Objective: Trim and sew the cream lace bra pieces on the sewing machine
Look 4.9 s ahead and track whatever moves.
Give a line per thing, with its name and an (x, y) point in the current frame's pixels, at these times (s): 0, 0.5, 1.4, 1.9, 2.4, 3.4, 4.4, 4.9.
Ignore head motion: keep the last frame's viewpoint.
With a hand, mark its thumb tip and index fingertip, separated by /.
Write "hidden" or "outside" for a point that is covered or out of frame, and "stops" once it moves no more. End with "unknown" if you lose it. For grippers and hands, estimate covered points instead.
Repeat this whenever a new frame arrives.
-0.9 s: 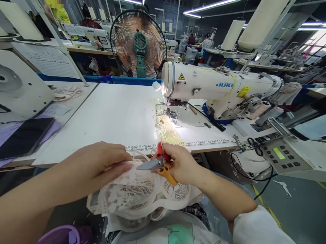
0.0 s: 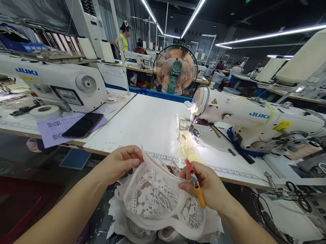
red and orange handled scissors: (195, 182) (195, 180) (197, 177) (204, 149) (193, 141) (176, 182) (206, 152) (206, 152)
cream lace bra piece: (154, 193) (155, 192) (161, 187) (171, 189) (165, 188) hidden (157, 168) (154, 174)
left hand: (144, 162)/(141, 160) (151, 160)/(148, 157) (173, 149)/(167, 155) (180, 149)/(173, 156) (177, 150)/(167, 155) unknown
right hand: (178, 186)/(189, 181) (179, 184)/(187, 181) (183, 181)/(193, 178) (182, 151)/(190, 146) (171, 148)/(184, 144) (172, 192)/(180, 186) (168, 171)/(167, 162) (169, 181)/(168, 182)

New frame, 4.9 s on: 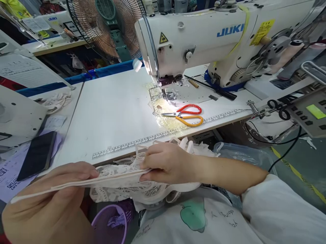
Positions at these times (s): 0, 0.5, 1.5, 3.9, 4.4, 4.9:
cream lace bra piece: (116, 184) (120, 186) (129, 179) (147, 193) (144, 183) (141, 231)
right hand: (137, 182)/(144, 176) (143, 182)/(151, 176) (147, 179)/(157, 175) (176, 209)/(190, 209) outside/(170, 208) (189, 208)/(192, 207)

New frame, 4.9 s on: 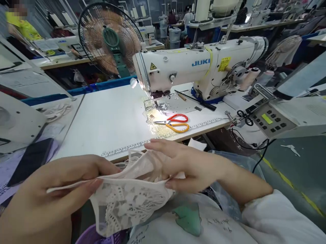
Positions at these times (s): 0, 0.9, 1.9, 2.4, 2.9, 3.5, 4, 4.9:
cream lace bra piece: (128, 200) (129, 192) (135, 177) (139, 176) (137, 174) (131, 184) (131, 184) (126, 181)
left hand: (104, 178)/(95, 189) (119, 160)/(109, 160) (123, 154)/(116, 159) unknown
right hand: (166, 186)/(169, 187) (159, 180)/(167, 178) (154, 174)/(167, 176) (156, 175)/(157, 164) (159, 169)/(159, 172) (157, 174)/(157, 177) (158, 177)/(157, 180) (153, 164)/(150, 165)

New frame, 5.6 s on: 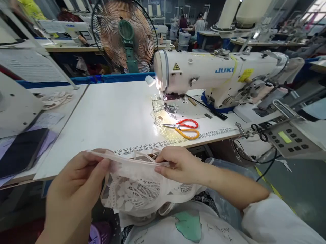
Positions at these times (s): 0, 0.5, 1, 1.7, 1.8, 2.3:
cream lace bra piece: (132, 184) (133, 186) (136, 183) (136, 195) (140, 197) (158, 191)
right hand: (155, 169)/(158, 169) (152, 174)/(156, 172) (155, 173)/(159, 173) (162, 179)/(164, 180) (165, 180)/(169, 181) (153, 154)/(158, 147)

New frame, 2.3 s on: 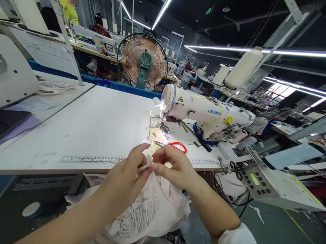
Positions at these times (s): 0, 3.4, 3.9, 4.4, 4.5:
cream lace bra piece: (145, 207) (158, 208) (127, 163) (127, 137) (127, 135)
right hand: (150, 166)/(154, 162) (196, 192)/(195, 193) (176, 165)/(173, 161) (157, 135)/(158, 138) (145, 133)/(146, 131)

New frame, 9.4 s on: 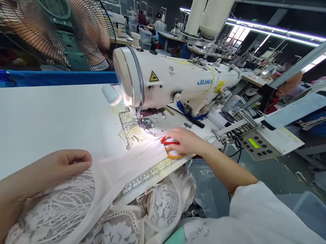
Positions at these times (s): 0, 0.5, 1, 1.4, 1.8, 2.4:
red and orange handled scissors: (170, 147) (192, 133) (170, 121) stops
cream lace bra piece: hidden hidden (77, 200) (71, 205) (78, 177) (88, 185)
right hand: (168, 146)/(166, 144) (196, 140)/(196, 138) (150, 142)/(148, 143) (142, 152)/(145, 150) (158, 150)/(155, 154) (169, 160)/(166, 162)

